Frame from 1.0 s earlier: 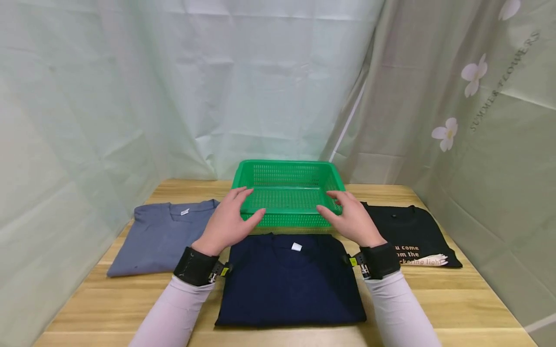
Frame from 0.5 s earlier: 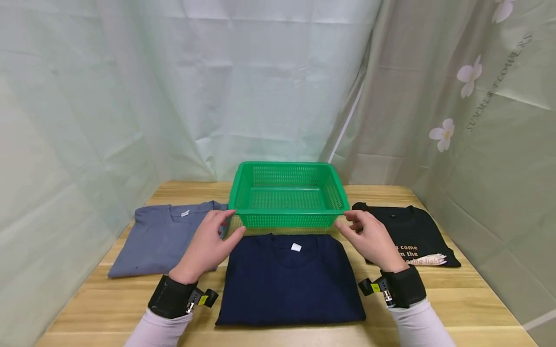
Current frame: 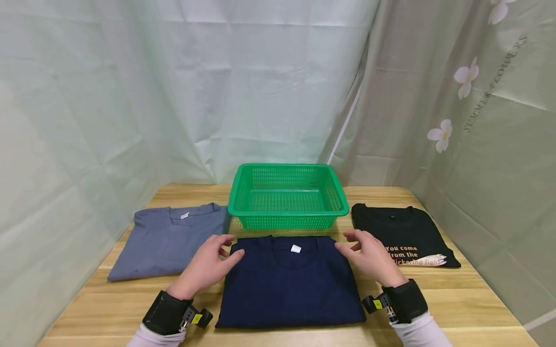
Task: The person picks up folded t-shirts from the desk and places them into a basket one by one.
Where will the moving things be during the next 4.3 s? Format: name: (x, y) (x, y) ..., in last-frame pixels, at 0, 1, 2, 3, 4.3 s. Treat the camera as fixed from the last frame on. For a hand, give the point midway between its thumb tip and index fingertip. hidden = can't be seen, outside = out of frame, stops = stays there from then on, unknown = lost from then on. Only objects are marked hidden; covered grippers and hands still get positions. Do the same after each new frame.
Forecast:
navy blue folded t-shirt: (290, 283) (290, 282) (290, 281) (293, 269) (288, 235)
left hand: (229, 246) (227, 265) (235, 262) (228, 242) (222, 215)
right hand: (332, 242) (328, 270) (323, 266) (335, 251) (332, 227)

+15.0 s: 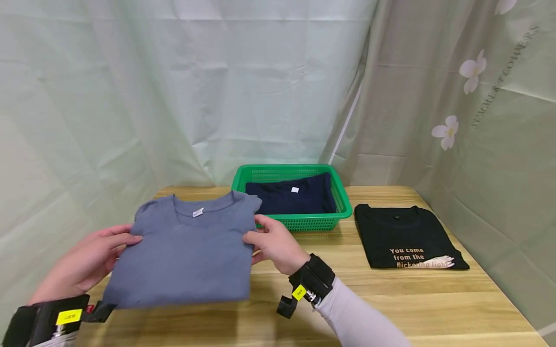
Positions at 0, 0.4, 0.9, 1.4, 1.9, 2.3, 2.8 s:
gray-blue folded t-shirt: (188, 252) (212, 244) (243, 238) (268, 232) (280, 219) (281, 206) hidden
left hand: (129, 229) (157, 223) (193, 219) (221, 214) (233, 203) (235, 189) unknown
right hand: (232, 228) (254, 222) (282, 219) (306, 215) (312, 205) (311, 194) unknown

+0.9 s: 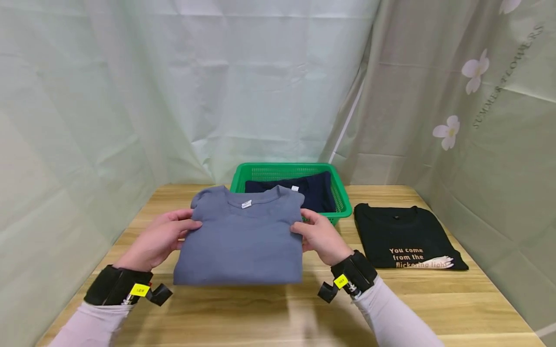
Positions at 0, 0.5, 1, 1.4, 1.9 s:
gray-blue folded t-shirt: (242, 237) (268, 231) (279, 218) (281, 205) hidden
left hand: (192, 217) (220, 213) (233, 201) (234, 187) unknown
right hand: (282, 218) (306, 215) (312, 204) (311, 193) unknown

